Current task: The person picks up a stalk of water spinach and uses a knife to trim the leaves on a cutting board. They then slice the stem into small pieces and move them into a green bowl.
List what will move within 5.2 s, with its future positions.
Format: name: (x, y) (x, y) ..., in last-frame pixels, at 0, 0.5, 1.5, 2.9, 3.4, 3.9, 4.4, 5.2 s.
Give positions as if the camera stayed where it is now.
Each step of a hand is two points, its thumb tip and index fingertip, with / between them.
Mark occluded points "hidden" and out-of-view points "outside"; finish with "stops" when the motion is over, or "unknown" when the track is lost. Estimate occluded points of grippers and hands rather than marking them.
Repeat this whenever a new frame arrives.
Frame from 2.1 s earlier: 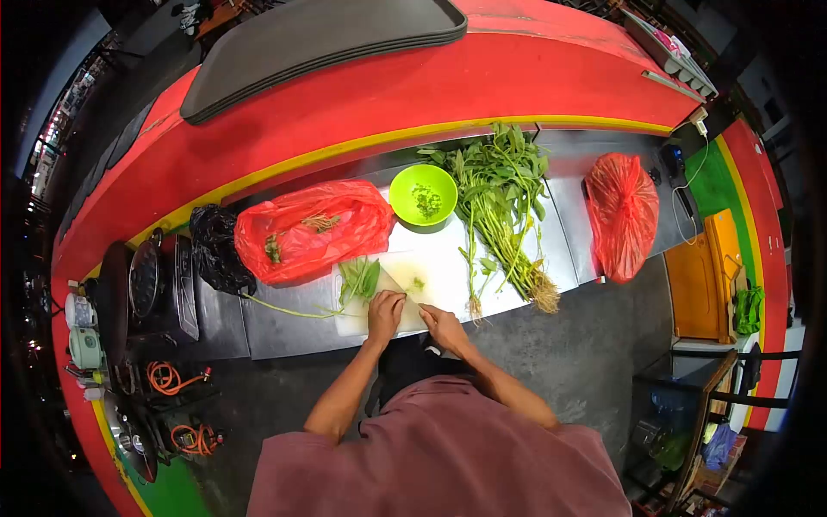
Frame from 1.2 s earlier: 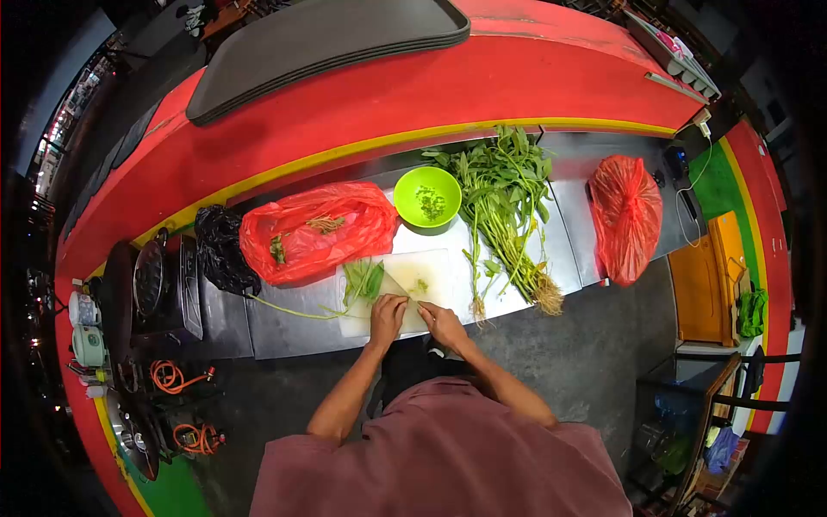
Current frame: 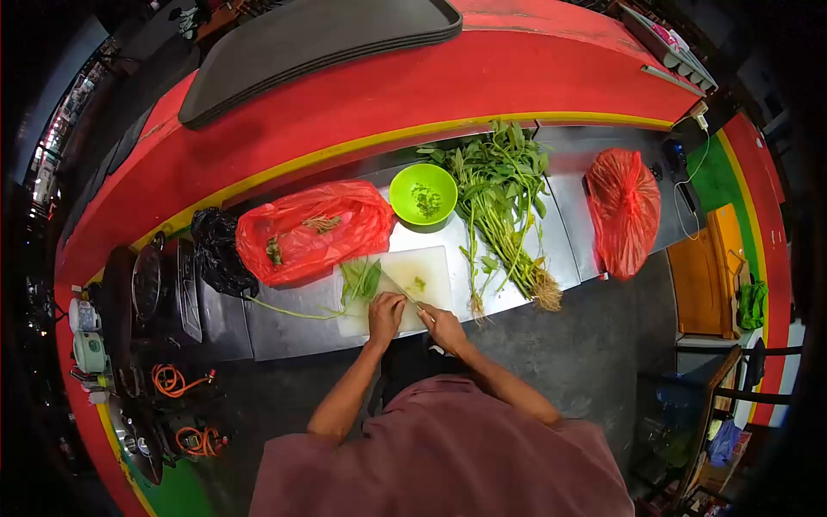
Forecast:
kitchen knife: (407, 295) (405, 295) (407, 294) (424, 292) (428, 305) (418, 300) (417, 303) (412, 295)
right hand: (420, 308)/(419, 301) (421, 311)/(420, 304) (423, 310)/(424, 301) (444, 310)/(442, 308) (452, 320)/(451, 317) (439, 318)/(437, 310) (436, 323)/(435, 315) (429, 312)/(428, 305)

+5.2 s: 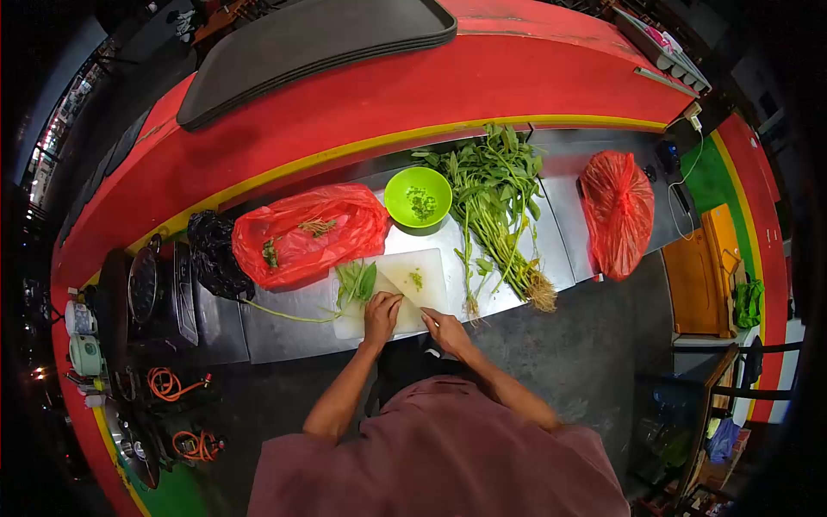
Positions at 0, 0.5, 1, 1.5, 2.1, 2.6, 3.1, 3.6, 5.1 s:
right hand: (425, 314)/(423, 307) (424, 313)/(423, 306) (424, 313)/(422, 307) (422, 314)/(421, 308) (425, 317)/(423, 310) (421, 314)/(420, 308) (422, 309)/(422, 302) (437, 323)/(437, 309) (435, 334)/(438, 327)

